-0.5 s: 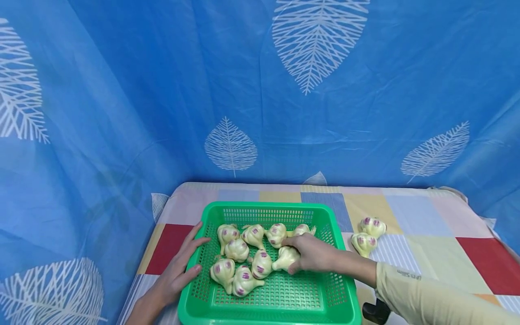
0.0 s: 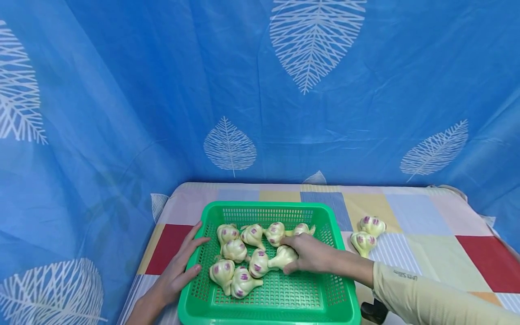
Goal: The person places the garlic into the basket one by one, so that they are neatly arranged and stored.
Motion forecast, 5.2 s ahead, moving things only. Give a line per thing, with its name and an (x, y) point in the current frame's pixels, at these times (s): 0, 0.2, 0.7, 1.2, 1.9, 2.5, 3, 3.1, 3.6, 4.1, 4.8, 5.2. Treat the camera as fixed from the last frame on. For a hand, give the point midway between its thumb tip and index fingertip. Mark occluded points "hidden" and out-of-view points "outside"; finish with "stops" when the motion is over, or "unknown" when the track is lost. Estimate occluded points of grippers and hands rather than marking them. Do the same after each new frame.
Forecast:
garlic bulb: (285, 257) (286, 258) (293, 265) stops
garlic bulb: (372, 227) (372, 227) (372, 227) (372, 227) (372, 227) (372, 227) (372, 227) (372, 227) (375, 226) (388, 227) (350, 235) (316, 248)
right hand: (282, 262) (283, 262) (293, 245) (327, 232) (394, 243) (406, 252) (389, 226) (383, 222) (377, 223) (389, 224) (347, 235) (311, 252)

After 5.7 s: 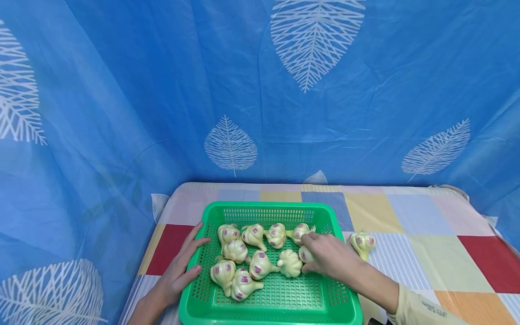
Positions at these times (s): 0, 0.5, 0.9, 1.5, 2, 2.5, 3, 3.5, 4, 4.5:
garlic bulb: (362, 243) (362, 243) (362, 243) (362, 243) (362, 243) (362, 243) (363, 243) (363, 244) (367, 234) (329, 238)
right hand: (305, 263) (312, 243) (355, 233) (400, 262) (399, 264) (374, 245) (363, 239) (363, 240) (367, 229) (327, 234)

